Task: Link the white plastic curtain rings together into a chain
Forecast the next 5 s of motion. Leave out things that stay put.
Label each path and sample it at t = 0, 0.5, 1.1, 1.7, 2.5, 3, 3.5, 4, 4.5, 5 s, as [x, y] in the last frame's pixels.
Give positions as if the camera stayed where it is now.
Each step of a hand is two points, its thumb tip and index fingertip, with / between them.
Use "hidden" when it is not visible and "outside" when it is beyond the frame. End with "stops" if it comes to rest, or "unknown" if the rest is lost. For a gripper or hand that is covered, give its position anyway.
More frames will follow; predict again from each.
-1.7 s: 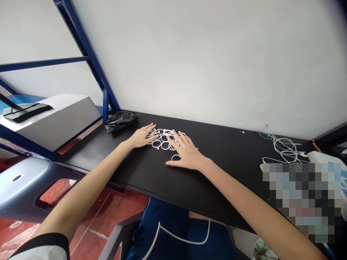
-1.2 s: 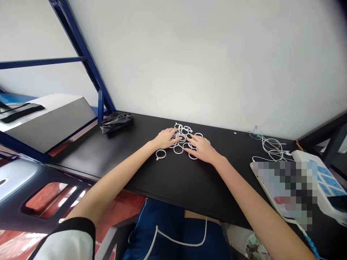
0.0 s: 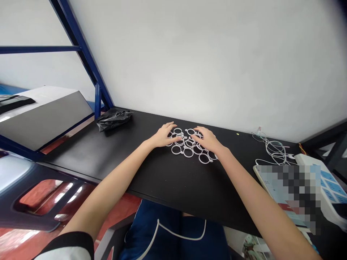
pile of white curtain rings: [192, 145] [215, 145] stops
bunch of white curtain rings: hidden hidden hidden [180, 137] [181, 137] [188, 140] [185, 137] [187, 143] [187, 140] [195, 149]
left hand: [180, 139]/[177, 127] [177, 156]/[175, 154] [182, 143]/[180, 145] [182, 135]/[181, 138] [184, 142]/[177, 145] [191, 137]/[189, 141] [192, 137]/[191, 142] [193, 149]/[194, 149] [194, 146]/[193, 147] [201, 163]/[200, 162]
right hand: [192, 135]/[192, 130] [201, 137]/[198, 137] [191, 150]/[187, 149] [194, 144]/[193, 145] [190, 157]/[192, 161] [190, 146]/[191, 148] [189, 147]/[189, 148] [192, 144]/[191, 144] [191, 145]/[194, 143] [186, 154]/[183, 140]

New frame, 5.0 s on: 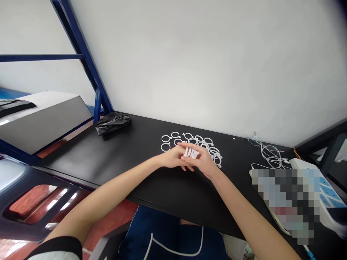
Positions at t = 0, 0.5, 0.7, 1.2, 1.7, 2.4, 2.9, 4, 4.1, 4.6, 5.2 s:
bunch of white curtain rings: [191, 153] [187, 156] [187, 156] [187, 155] [186, 161] [182, 153] [180, 168] [180, 168] [177, 159] [140, 135] hidden
left hand: [197, 167]/[196, 166] [193, 166]/[196, 167] [195, 166]/[198, 166] [193, 169]/[198, 170] [192, 166]/[196, 175] [184, 159]/[184, 166] [178, 178]/[177, 189] [174, 171]/[168, 182] [173, 165]/[167, 173] [142, 139]/[141, 142] [158, 136]/[159, 134]
right hand: [182, 158]/[179, 144] [182, 154]/[182, 137] [182, 153]/[181, 141] [180, 157]/[178, 144] [183, 154]/[173, 150] [187, 157]/[183, 150] [185, 179]/[182, 169] [177, 185]/[179, 176] [180, 173]/[179, 160] [201, 139]/[203, 139] [202, 140]/[203, 141]

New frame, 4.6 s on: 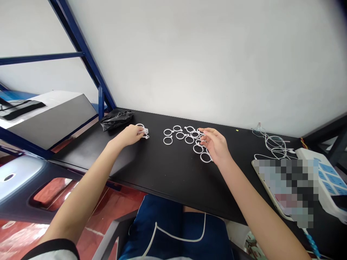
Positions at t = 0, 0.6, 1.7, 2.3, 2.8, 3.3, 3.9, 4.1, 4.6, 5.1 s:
bunch of white curtain rings: hidden hidden [177, 129] [178, 128] [178, 137] [187, 140] [185, 141] [184, 141] [181, 146] [182, 146]
left hand: [144, 134]/[144, 137] [160, 131]/[161, 129] [178, 128]/[178, 130] [177, 126]/[177, 128] [177, 135]/[180, 135] [184, 138]/[187, 139] [182, 138]/[186, 139] [185, 138]/[186, 138] [185, 146]/[191, 142] [188, 148]/[190, 146]
right hand: [202, 132]/[204, 132] [203, 133]/[204, 134] [204, 132]/[205, 135] [203, 132]/[205, 134] [203, 133]/[205, 135] [204, 132]/[207, 134] [195, 136]/[198, 135] [187, 143]/[191, 140] [181, 153]/[181, 152] [182, 152]/[187, 132]

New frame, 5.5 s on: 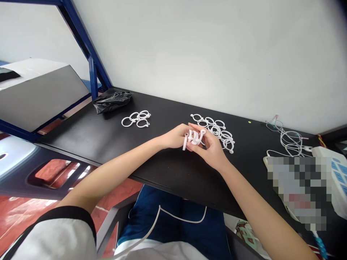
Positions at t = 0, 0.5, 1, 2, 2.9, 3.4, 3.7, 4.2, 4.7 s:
bunch of white curtain rings: [194, 138] [194, 138] [191, 141] [192, 145] [214, 132] [205, 132] [203, 135] [201, 150] [204, 156]
left hand: [198, 146]/[200, 145] [202, 144]/[202, 137] [192, 137]/[197, 125] [203, 142]/[203, 130] [204, 142]/[207, 137] [210, 139]/[207, 148] [208, 134]/[199, 149] [205, 148]/[191, 161] [201, 152]/[186, 170]
right hand: [187, 144]/[189, 125] [192, 138]/[189, 131] [186, 140]/[184, 137] [184, 148]/[183, 139] [205, 129]/[207, 125] [198, 131]/[196, 130] [201, 143]/[198, 133] [198, 166]/[198, 157] [202, 170]/[196, 155]

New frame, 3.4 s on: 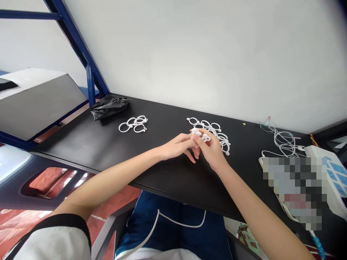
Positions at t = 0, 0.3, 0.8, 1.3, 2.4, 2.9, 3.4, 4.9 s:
bunch of white curtain rings: [200, 135] [197, 139] [196, 153] [198, 159] [152, 125] stops
bunch of white curtain rings: hidden hidden hidden hidden hidden [198, 131] [188, 131] [183, 127]
left hand: [204, 142]/[202, 150] [201, 138]/[194, 152] [198, 151]/[186, 164] [195, 156]/[181, 173] [186, 126]/[179, 120] [200, 135]/[201, 129] [192, 136]/[191, 130] [189, 131]/[180, 124]
right hand: [193, 134]/[191, 134] [195, 146]/[193, 136] [193, 169]/[193, 161] [196, 173]/[191, 158] [231, 123]/[233, 123] [230, 126]/[232, 125] [203, 132]/[201, 130] [192, 141]/[195, 147]

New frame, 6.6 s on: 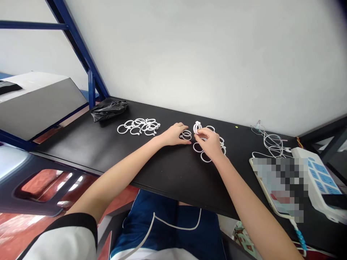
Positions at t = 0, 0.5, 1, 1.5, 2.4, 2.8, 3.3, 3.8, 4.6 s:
bunch of white curtain rings: [186, 135] [188, 136] [188, 137] [190, 129] [191, 133] [188, 134] [187, 130] stops
left hand: [191, 144]/[189, 129] [186, 139]/[188, 137] [185, 140]/[187, 136] [196, 132]/[195, 133] [196, 140]/[198, 133] [196, 136]/[196, 132] [195, 134]/[196, 125] [194, 130]/[191, 128] [193, 133]/[192, 131]
right hand: [196, 134]/[195, 135] [190, 141]/[188, 144] [187, 143]/[191, 148] [190, 135]/[192, 138] [193, 143]/[188, 138] [196, 131]/[191, 133] [200, 127]/[190, 129] [196, 134]/[194, 133] [196, 131]/[194, 133]

